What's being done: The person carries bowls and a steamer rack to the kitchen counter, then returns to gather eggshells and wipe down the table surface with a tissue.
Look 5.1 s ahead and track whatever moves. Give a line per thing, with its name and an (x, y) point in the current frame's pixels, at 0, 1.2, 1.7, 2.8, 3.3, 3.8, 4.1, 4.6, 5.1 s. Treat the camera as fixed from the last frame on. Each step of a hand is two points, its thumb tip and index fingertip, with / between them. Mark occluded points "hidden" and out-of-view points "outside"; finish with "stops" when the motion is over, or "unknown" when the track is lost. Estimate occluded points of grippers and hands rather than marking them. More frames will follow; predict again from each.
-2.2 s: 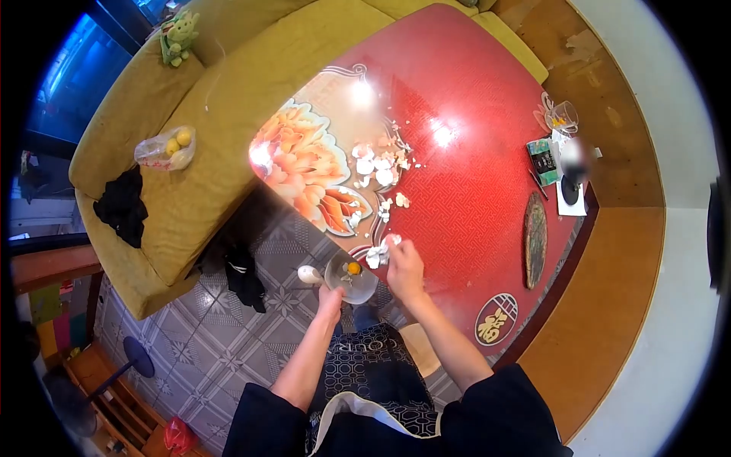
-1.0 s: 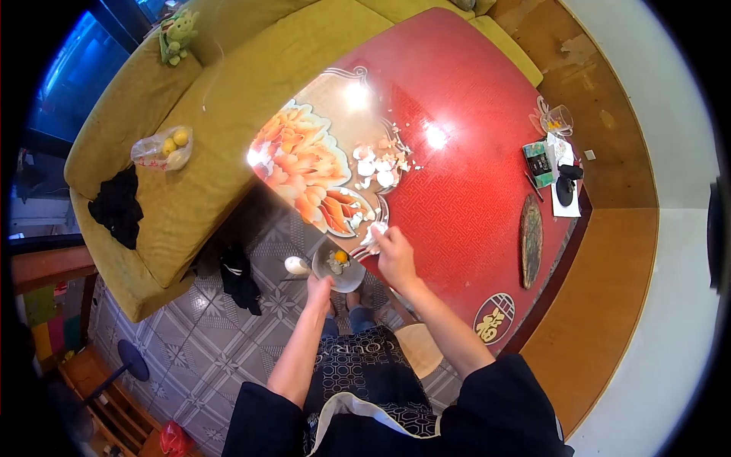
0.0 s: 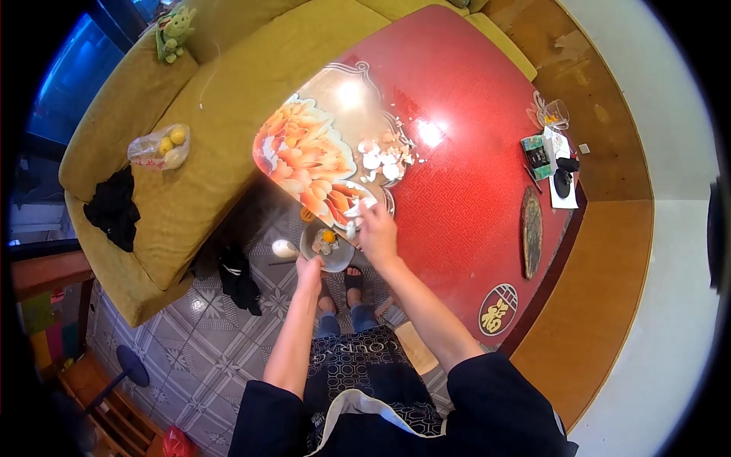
clear plastic bowl: (328, 246) (330, 251) (334, 251) (327, 253) (337, 263) (350, 275) (343, 271) (328, 264) (325, 251)
white spoon: (283, 248) (287, 252) (290, 249) (284, 249) (296, 253) (309, 261) (301, 262) (286, 262) (285, 248)
crumpled white tissue: (359, 211) (408, 152) (355, 221) (346, 239) (459, 262) (470, 275) (474, 257) (451, 147) (457, 93)
pile of broken eggshells: (386, 157) (384, 158) (368, 160) stops
left hand: (321, 259)/(318, 245) (323, 264)/(319, 250) (326, 263)/(320, 245) (321, 263)/(319, 245) (330, 273)/(327, 254) (341, 285)/(341, 267) (333, 285)/(332, 267) (322, 281)/(318, 263) (323, 263)/(315, 244)
right hand: (367, 220)/(362, 204) (407, 166)/(404, 155) (367, 228)/(360, 215) (357, 248)/(359, 242) (463, 264)/(464, 264) (476, 279)/(474, 280) (477, 260)/(478, 260) (460, 155)/(460, 154) (462, 96)/(462, 94)

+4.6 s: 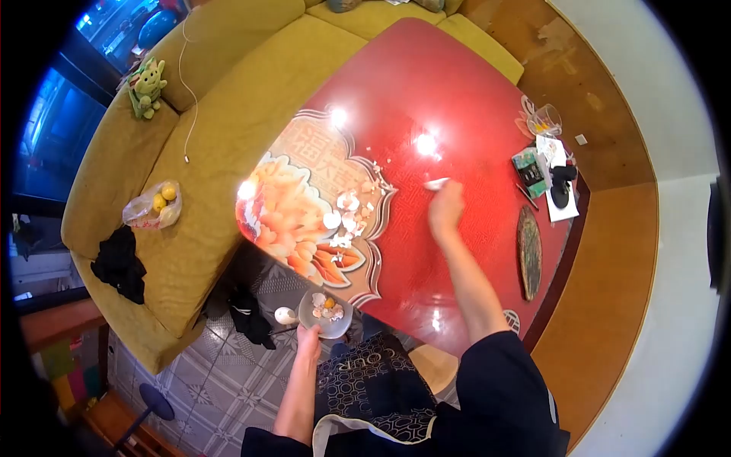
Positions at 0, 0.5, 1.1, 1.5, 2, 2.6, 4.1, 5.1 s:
clear plastic bowl: (326, 313) (321, 302) (317, 303) (314, 298) (303, 295) (309, 295) (316, 292) (323, 299)
white spoon: (286, 315) (282, 303) (280, 307) (277, 307) (264, 304) (271, 302) (276, 291) (283, 298)
crumpled white tissue: (435, 184) (437, 122) (300, 188) (299, 118) (275, 240) (334, 155) (293, 242) (366, 226)
pile of broken eggshells: (347, 218) (347, 218) (347, 218) (347, 218) (347, 218) (347, 218) (326, 260) (332, 259)
left hand: (321, 330)/(316, 312) (320, 314)/(311, 296) (317, 315)/(307, 297) (313, 313)/(304, 297) (302, 312)/(293, 290) (307, 313)/(298, 291) (313, 304)/(307, 285) (320, 310)/(314, 291)
right hand: (445, 192)/(445, 190) (442, 124)/(442, 122) (311, 186)/(306, 183) (310, 122)/(308, 116) (293, 237)/(284, 231) (345, 155)/(340, 149) (309, 247)/(305, 242) (376, 228)/(375, 222)

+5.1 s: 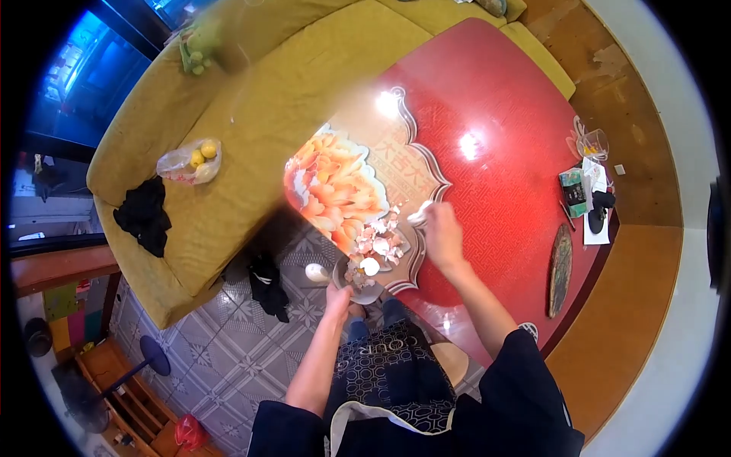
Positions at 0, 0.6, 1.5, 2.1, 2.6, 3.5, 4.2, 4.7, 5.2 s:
crumpled white tissue: (419, 214) (399, 250) (405, 175) (377, 255) (418, 256) (345, 230) (435, 216) (418, 227) (329, 288)
pile of broken eggshells: (379, 241) (377, 243) (378, 238) (365, 249) (360, 259) (357, 263) (357, 268) (357, 270) (356, 274)
left hand: (353, 291)/(349, 271) (354, 289)/(351, 271) (348, 292)/(344, 271) (348, 286)/(345, 267) (347, 281)/(344, 267) (344, 283)/(343, 263) (347, 286)/(344, 266) (344, 287)/(340, 266) (346, 277)/(344, 262)
right hand: (429, 218)/(429, 212) (399, 261)/(399, 255) (415, 177)/(415, 172) (377, 269)/(376, 260) (423, 260)/(424, 256) (351, 240)/(348, 229) (439, 208)/(435, 207) (427, 224)/(425, 215) (347, 280)/(346, 276)

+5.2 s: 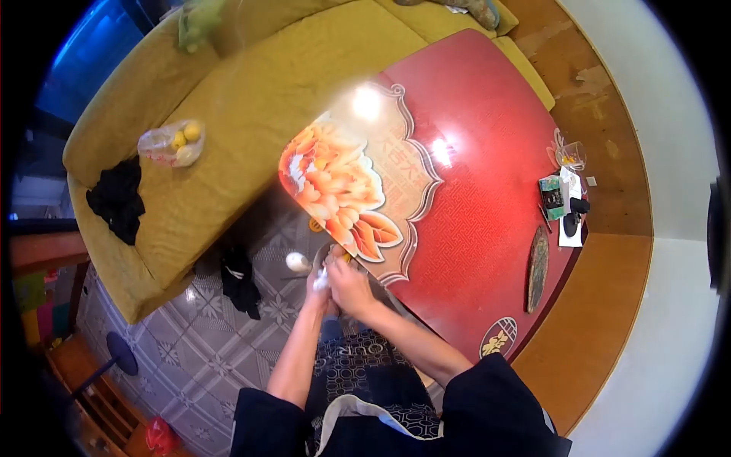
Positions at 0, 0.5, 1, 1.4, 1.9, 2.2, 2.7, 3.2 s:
clear plastic bowl: (335, 263) (339, 277) (345, 280) (344, 284) (341, 285) (340, 279) (330, 273) (253, 326)
white spoon: (298, 263) (296, 272) (301, 276) (300, 278) (297, 282) (297, 279) (288, 280) (226, 342)
crumpled white tissue: (322, 278) (393, 244) (415, 242) (421, 210) (468, 173) (358, 240) (293, 301) (233, 359)
pile of broken eggshells: (339, 268) (338, 272) (343, 275) (342, 277) (340, 281) (340, 277) (332, 271) (266, 302)
left hand: (335, 268)/(332, 254) (333, 292)/(328, 268) (337, 291)/(333, 272) (337, 300)/(332, 277) (335, 302)/(329, 279) (335, 296)/(329, 274) (327, 291)/(319, 271) (250, 336)/(250, 325)
right hand: (341, 270)/(341, 266) (403, 250)/(403, 249) (424, 245)/(428, 241) (425, 215)/(429, 214) (466, 180)/(469, 179) (372, 239)/(370, 234) (413, 138)/(414, 139) (233, 355)/(230, 346)

